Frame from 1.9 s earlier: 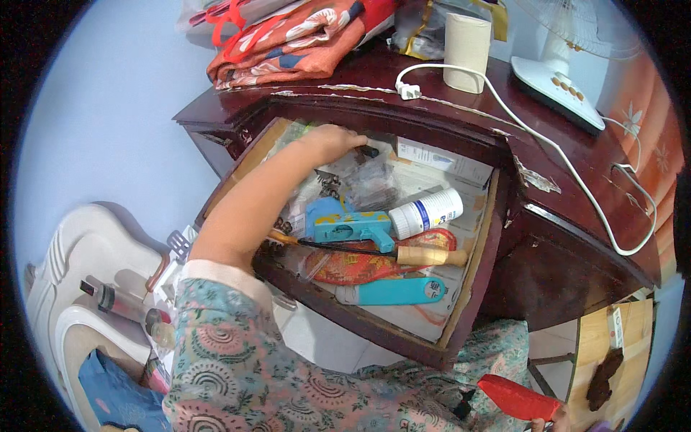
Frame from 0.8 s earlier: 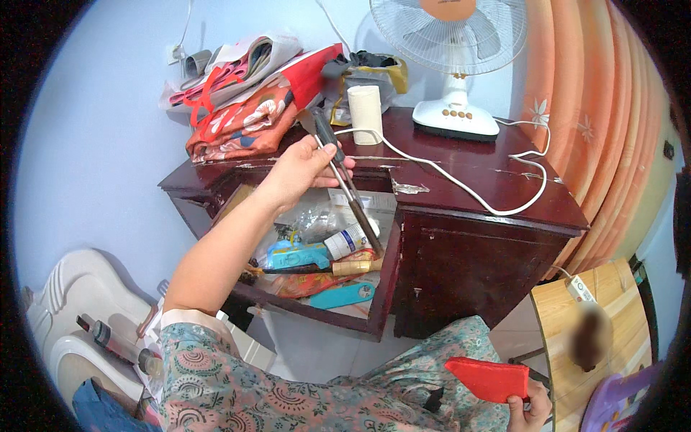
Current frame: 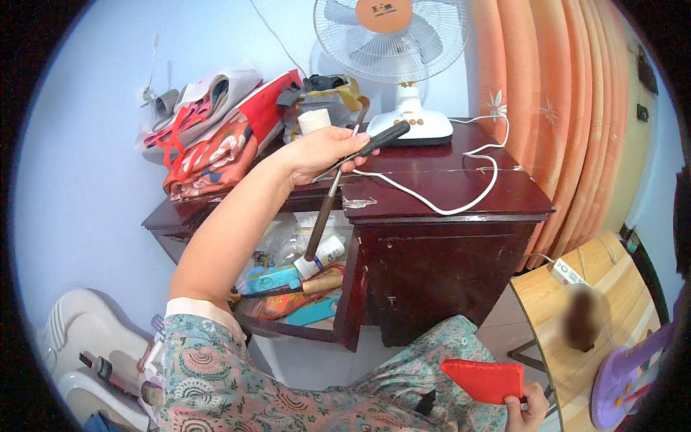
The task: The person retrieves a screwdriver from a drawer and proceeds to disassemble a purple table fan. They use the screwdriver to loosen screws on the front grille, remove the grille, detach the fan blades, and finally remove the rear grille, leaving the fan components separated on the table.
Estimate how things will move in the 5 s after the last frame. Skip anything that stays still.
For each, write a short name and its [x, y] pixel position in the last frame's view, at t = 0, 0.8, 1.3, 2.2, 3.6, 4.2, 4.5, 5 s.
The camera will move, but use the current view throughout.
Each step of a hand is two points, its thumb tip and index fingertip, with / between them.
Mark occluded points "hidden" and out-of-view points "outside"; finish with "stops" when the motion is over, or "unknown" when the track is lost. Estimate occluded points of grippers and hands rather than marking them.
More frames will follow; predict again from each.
black-handled screwdriver: [370, 145] [306, 146] [284, 249] [270, 279] [504, 311] [573, 385] [571, 404] [583, 428]
metal hammer with dark grip: [334, 186] [272, 164] [284, 254] [253, 259] hidden hidden hidden hidden
flat red pouch: [485, 381] [498, 381] [471, 344] [282, 310] hidden hidden hidden hidden
dark wooden drawer: [297, 272] [297, 272] [297, 272] [297, 272] [271, 231] hidden hidden hidden
left hand: [370, 137]/[374, 153] [295, 140]/[288, 148] [285, 242]/[279, 233] [264, 295]/[256, 276] [304, 219]/[289, 200] [554, 371]/[573, 360] [561, 388]/[573, 383] [628, 338]/[643, 309]
right hand: [508, 396]/[513, 387] [512, 396]/[520, 388] [499, 356]/[505, 349] [271, 293]/[280, 257] [526, 312]/[517, 311] [576, 394]/[583, 388] [565, 405]/[577, 393] [580, 428]/[582, 420]

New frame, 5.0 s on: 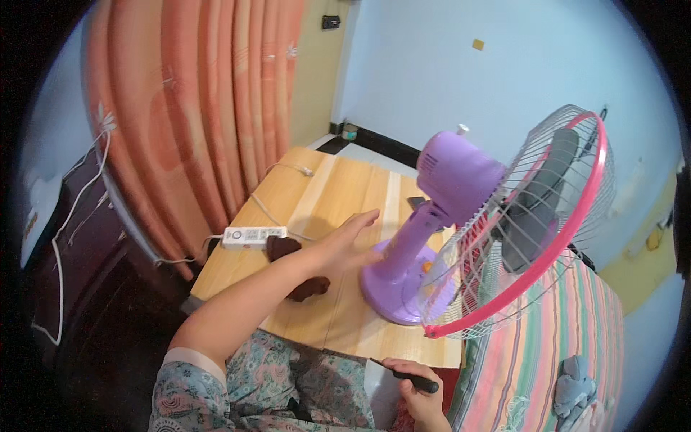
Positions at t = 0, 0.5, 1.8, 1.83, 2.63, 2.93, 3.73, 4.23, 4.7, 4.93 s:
black-handled screwdriver: [405, 376] [452, 400] [499, 395] [508, 392] [482, 336] [490, 323] [473, 316] [469, 315] [485, 327] [483, 326]
purple table fan with pink-rimmed grille: [475, 221] [490, 223] [456, 283] [456, 283] [459, 251] [454, 248] [439, 241] [429, 242] [415, 262] [406, 261]
left hand: [374, 254]/[374, 212] [392, 286]/[393, 247] [405, 351]/[415, 316] [405, 345]/[414, 310] [444, 333]/[429, 303] [440, 328]/[434, 300] [438, 325]/[439, 308] [431, 327]/[430, 309] [429, 341]/[431, 326] [425, 341]/[427, 326]
right hand: [399, 383]/[394, 367] [451, 403]/[447, 393] [497, 412]/[565, 377] [500, 408]/[570, 367] [484, 338]/[514, 290] [499, 322]/[525, 271] [486, 314]/[505, 266] [502, 314]/[502, 260] [537, 298]/[542, 248] [530, 289]/[553, 261]

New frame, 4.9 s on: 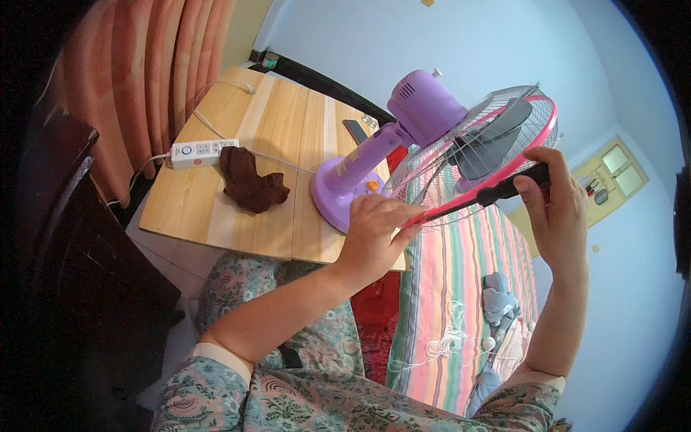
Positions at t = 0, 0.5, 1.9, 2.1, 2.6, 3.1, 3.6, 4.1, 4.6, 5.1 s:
black-handled screwdriver: [489, 194] [498, 201] [489, 216] [488, 213] [497, 208] [492, 208] [496, 188] [497, 183] [499, 187] [501, 190]
purple table fan with pink-rimmed grille: [435, 149] [436, 149] [440, 151] [441, 151] [444, 152] [449, 152] [449, 151] [451, 151] [456, 155] [458, 156]
right hand: [520, 170]/[530, 158] [528, 182]/[536, 179] [518, 218]/[524, 205] [518, 211]/[521, 198] [559, 181]/[544, 180] [589, 168]/[546, 190] [565, 130]/[541, 150] [559, 131]/[545, 138] [562, 139]/[543, 140] [572, 153]/[543, 141]

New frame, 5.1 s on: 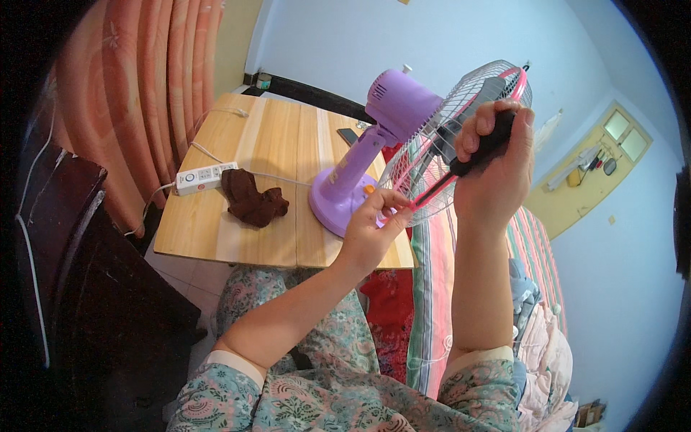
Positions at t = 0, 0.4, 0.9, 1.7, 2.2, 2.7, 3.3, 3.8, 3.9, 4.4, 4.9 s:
black-handled screwdriver: [462, 164] [463, 163] [452, 158] [454, 155] [446, 146] [454, 146] [436, 135] [452, 141] [450, 142] [443, 142] [444, 136]
left hand: [408, 214]/[405, 204] [411, 215]/[407, 207] [402, 211]/[402, 203] [400, 209]/[399, 201] [399, 208]/[399, 199] [403, 204]/[401, 195] [396, 201]/[396, 193] [395, 199]/[393, 192] stops
right hand: [531, 110]/[496, 106] [531, 103]/[496, 110] [519, 92]/[479, 94] [513, 94]/[464, 86] [508, 86]/[458, 85] [504, 89]/[486, 87] [491, 72]/[444, 68] [504, 86]/[478, 83] [500, 89]/[469, 81] [480, 71]/[465, 73] [497, 74]/[456, 67]

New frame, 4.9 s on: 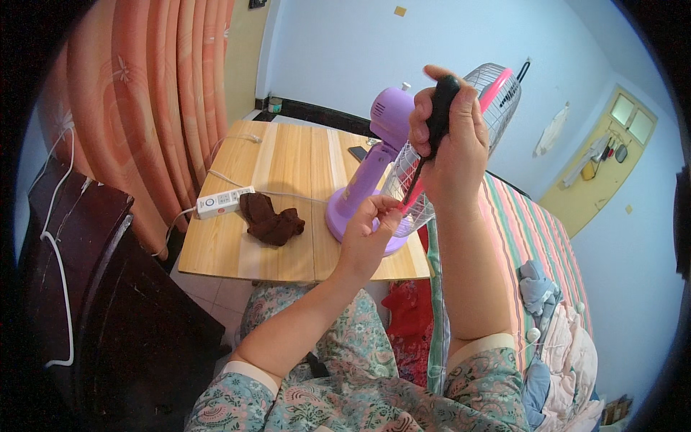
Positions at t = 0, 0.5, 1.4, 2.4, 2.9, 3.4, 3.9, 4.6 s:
black-handled screwdriver: [430, 148] [430, 150] [436, 148] [429, 143] [427, 144] [464, 157] [468, 168] [469, 164]
left hand: [395, 211]/[395, 205] [402, 213]/[399, 207] [401, 211]/[400, 204] [400, 208]/[399, 202] [399, 207]/[398, 201] [415, 214]/[411, 206] [418, 218]/[415, 212] [415, 212]/[413, 205]
right hand: [470, 82]/[433, 81] [466, 82]/[440, 95] [472, 83]/[441, 87] [461, 76]/[442, 89] [457, 69]/[429, 82] [483, 108]/[497, 135] [495, 134]/[501, 136] [481, 110]/[492, 109]

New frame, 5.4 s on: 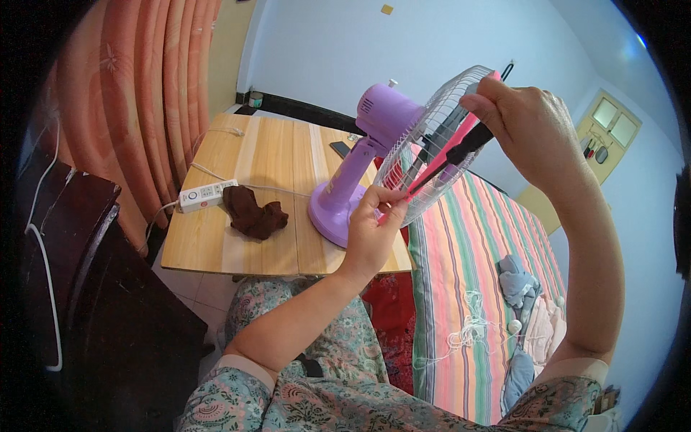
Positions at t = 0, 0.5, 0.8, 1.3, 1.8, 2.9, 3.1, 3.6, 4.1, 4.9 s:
right hand: [464, 100]/[487, 111] [474, 111]/[483, 108] [477, 105]/[494, 112] [478, 111]/[479, 104] [469, 112]/[467, 98] [473, 123]/[460, 106] [466, 116]/[461, 98] [474, 116]/[482, 112] [497, 132]/[498, 127] [460, 105]/[470, 113]

